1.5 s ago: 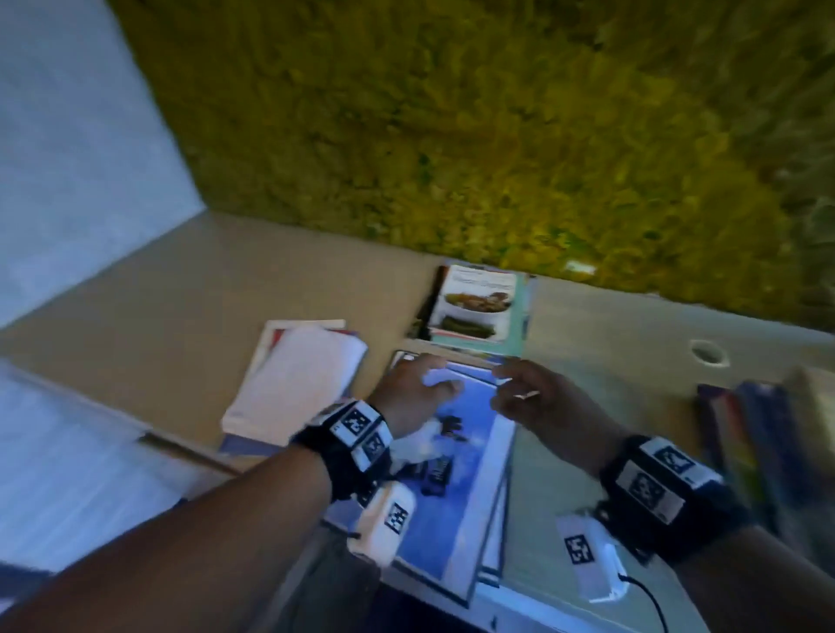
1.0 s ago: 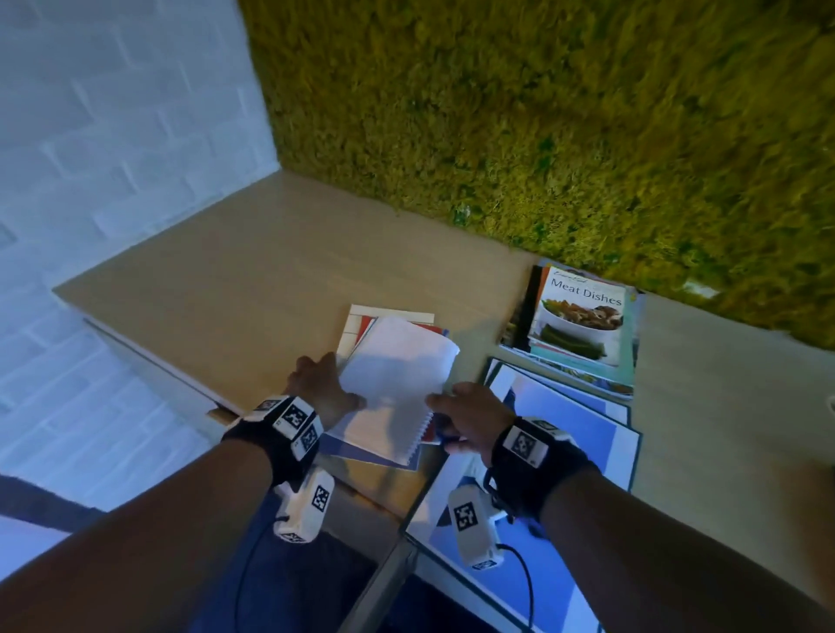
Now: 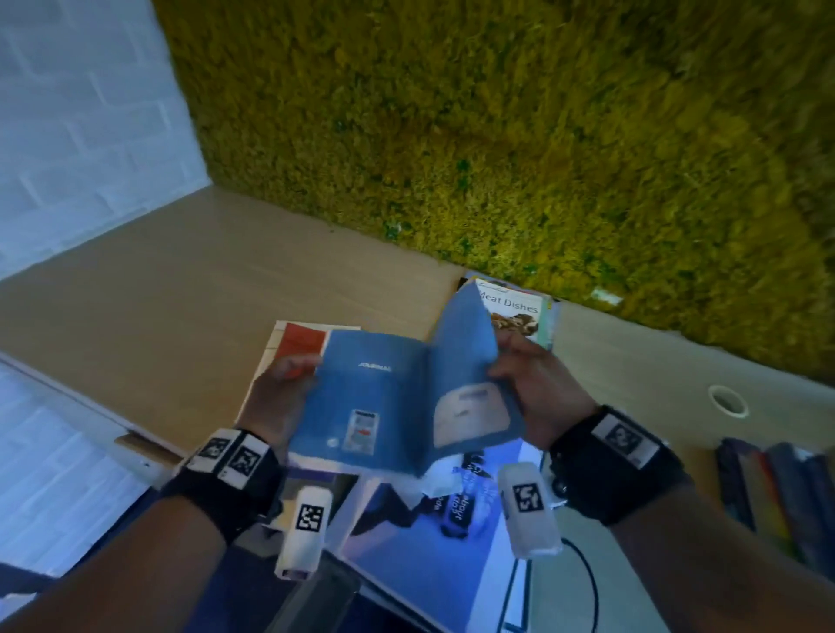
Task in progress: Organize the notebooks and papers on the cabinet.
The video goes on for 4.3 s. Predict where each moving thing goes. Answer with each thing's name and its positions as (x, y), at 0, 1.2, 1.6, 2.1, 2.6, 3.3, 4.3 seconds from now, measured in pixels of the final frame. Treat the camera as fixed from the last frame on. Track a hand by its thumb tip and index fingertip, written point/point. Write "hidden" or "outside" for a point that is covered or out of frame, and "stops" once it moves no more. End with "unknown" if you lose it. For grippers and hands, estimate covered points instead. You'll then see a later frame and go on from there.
light blue spiral notebook: (415, 395) (643, 394) (635, 417) (627, 539) (641, 499) stops
red notebook: (300, 343) (300, 343) (300, 343) (300, 343) (300, 343) (319, 385) (396, 317)
left hand: (331, 377)/(330, 365) (602, 405)/(593, 368) (601, 426)/(595, 378) (586, 549)/(597, 515) (454, 491)/(463, 448) (296, 407)/(281, 373) (368, 285)/(363, 284)
right hand: (488, 377)/(470, 352) (674, 417)/(669, 413) (676, 425)/(668, 431) (653, 512)/(685, 484) (506, 449)/(513, 435) (338, 401)/(361, 392) (430, 267)/(423, 282)

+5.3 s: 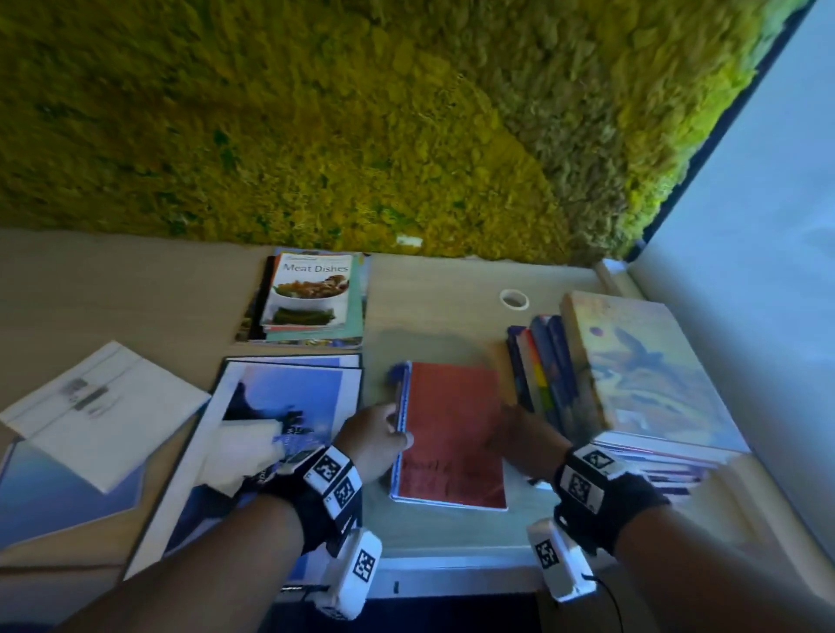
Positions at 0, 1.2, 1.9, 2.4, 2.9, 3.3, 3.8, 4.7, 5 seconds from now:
red notebook: (451, 433) (442, 488) stops
white notebook with cartoon animals: (104, 414) (89, 414) (220, 353) (434, 392) (440, 435) (437, 417) (437, 417) (437, 417) hidden
blue notebook with mountain cover: (59, 493) (59, 493) (59, 493) (59, 493) (59, 493) (77, 449) (40, 438) (375, 388) (448, 427)
left hand: (413, 435)/(410, 427) (116, 474)/(115, 443) (163, 349)/(181, 353) (401, 395)/(403, 378) (390, 425)/(382, 397) (64, 469)/(55, 441) (17, 448)/(33, 429) (322, 381)/(330, 351) (436, 425)/(406, 368)
right hand: (471, 448)/(475, 438) (152, 418)/(193, 397) (295, 308)/(284, 286) (472, 390)/(477, 385) (414, 402)/(428, 371) (153, 447)/(171, 432) (96, 416)/(122, 404) (440, 380)/(438, 345) (478, 406)/(484, 399)

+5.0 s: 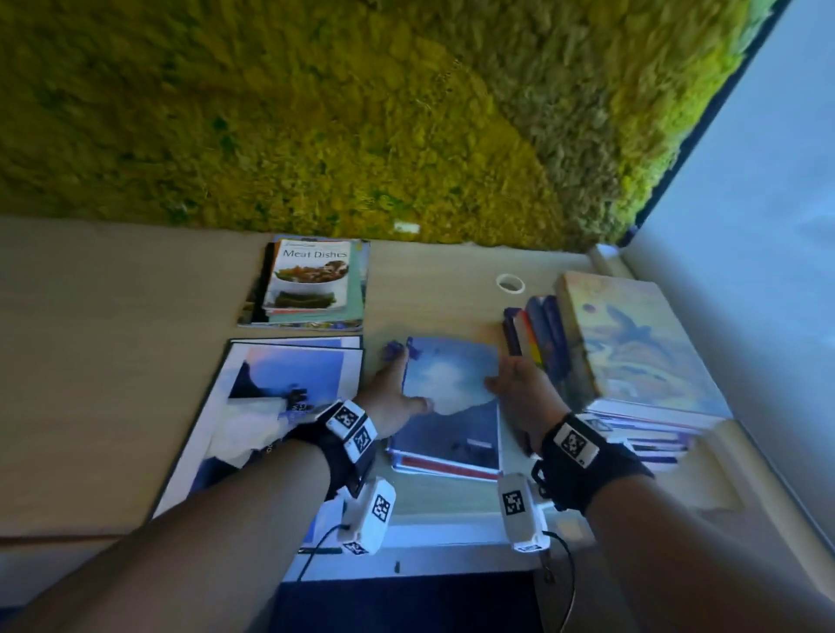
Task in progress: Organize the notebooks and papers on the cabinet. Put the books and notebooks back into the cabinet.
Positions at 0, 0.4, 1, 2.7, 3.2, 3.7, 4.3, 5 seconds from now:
blue notebook with mountain cover: (447, 402) (447, 394) (429, 394) stops
stack of books topped by Strange Angels: (629, 359) (629, 359) (629, 359) hidden hidden (357, 566) (333, 503) (313, 495)
left hand: (436, 399)/(406, 347) (464, 411)/(420, 374) (552, 372)/(523, 340) unknown
right hand: (476, 380)/(481, 374) (447, 416)/(462, 399) (617, 336)/(607, 337) unknown

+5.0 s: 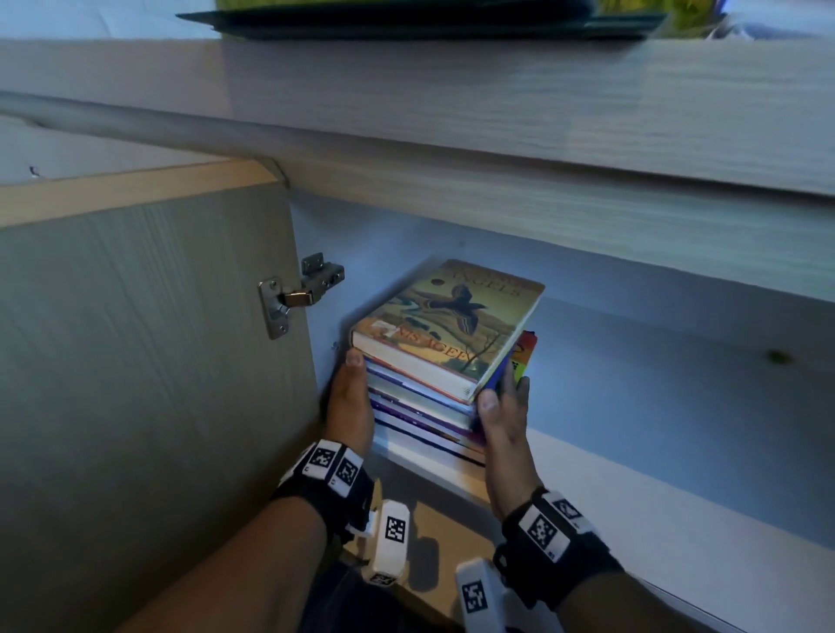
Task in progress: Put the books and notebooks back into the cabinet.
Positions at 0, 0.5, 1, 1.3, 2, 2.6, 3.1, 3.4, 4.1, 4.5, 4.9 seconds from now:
left hand: (358, 350)/(380, 351) (381, 386)/(376, 349) (363, 374)/(362, 347) (360, 375)/(362, 358) (377, 382)/(351, 338) (376, 393)/(334, 343) (378, 416)/(338, 364) (379, 420)/(338, 367) (382, 433)/(334, 370) stops
right hand: (487, 394)/(509, 358) (454, 410)/(502, 359) (431, 431)/(501, 362) (435, 428)/(499, 365) (449, 421)/(498, 360) (477, 404)/(521, 345) (465, 440)/(489, 391) (465, 442)/(488, 395) (456, 474)/(475, 406) (464, 468)/(479, 405) (464, 461)/(478, 405)

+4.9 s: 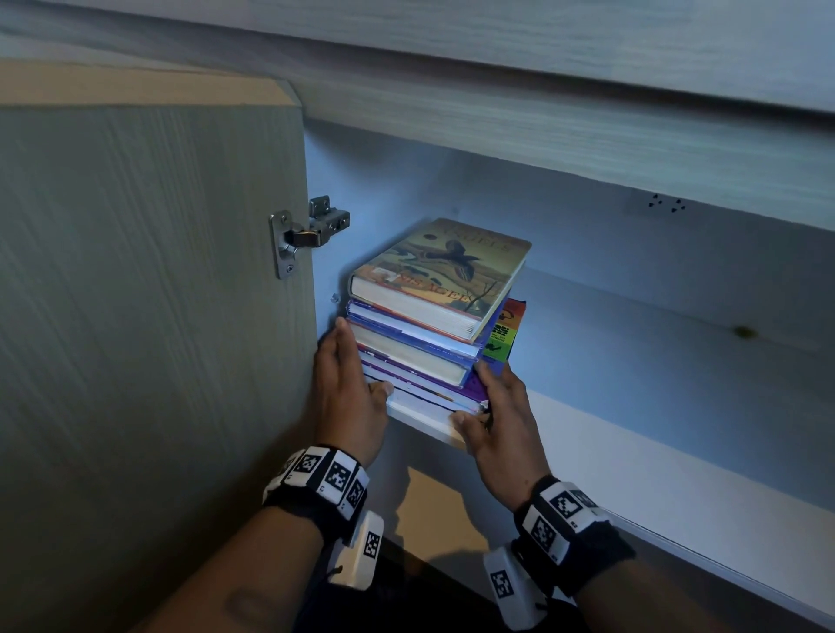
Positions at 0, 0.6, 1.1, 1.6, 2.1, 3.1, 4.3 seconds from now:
red notebook: hidden outside outside outside hidden (670, 449) (597, 375)
blue notebook with mountain cover: outside outside outside outside outside (667, 380) (616, 337)
left hand: (382, 383)/(337, 318) (420, 390)/(420, 356) outside outside/(708, 40) outside (628, 418)/(622, 384) (601, 393)/(573, 333)
right hand: (460, 412)/(475, 360) (476, 357)/(464, 351) outside outside outside (690, 415)/(679, 405) (602, 389)/(599, 354)

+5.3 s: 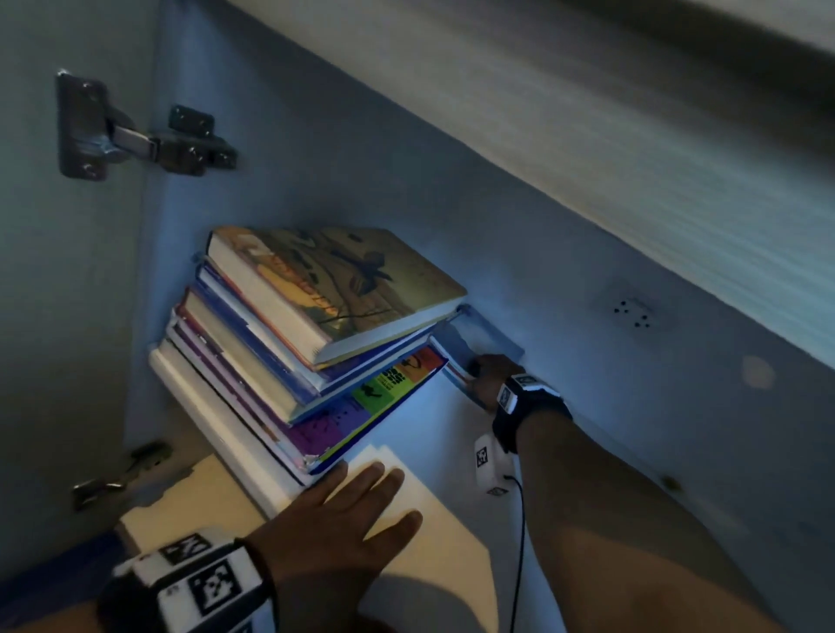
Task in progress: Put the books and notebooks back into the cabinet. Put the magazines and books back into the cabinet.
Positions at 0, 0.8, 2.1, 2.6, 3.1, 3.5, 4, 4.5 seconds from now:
left hand: (392, 546)/(395, 530) (392, 512)/(411, 500) unknown
right hand: (463, 376)/(471, 372) (451, 375)/(455, 366) unknown

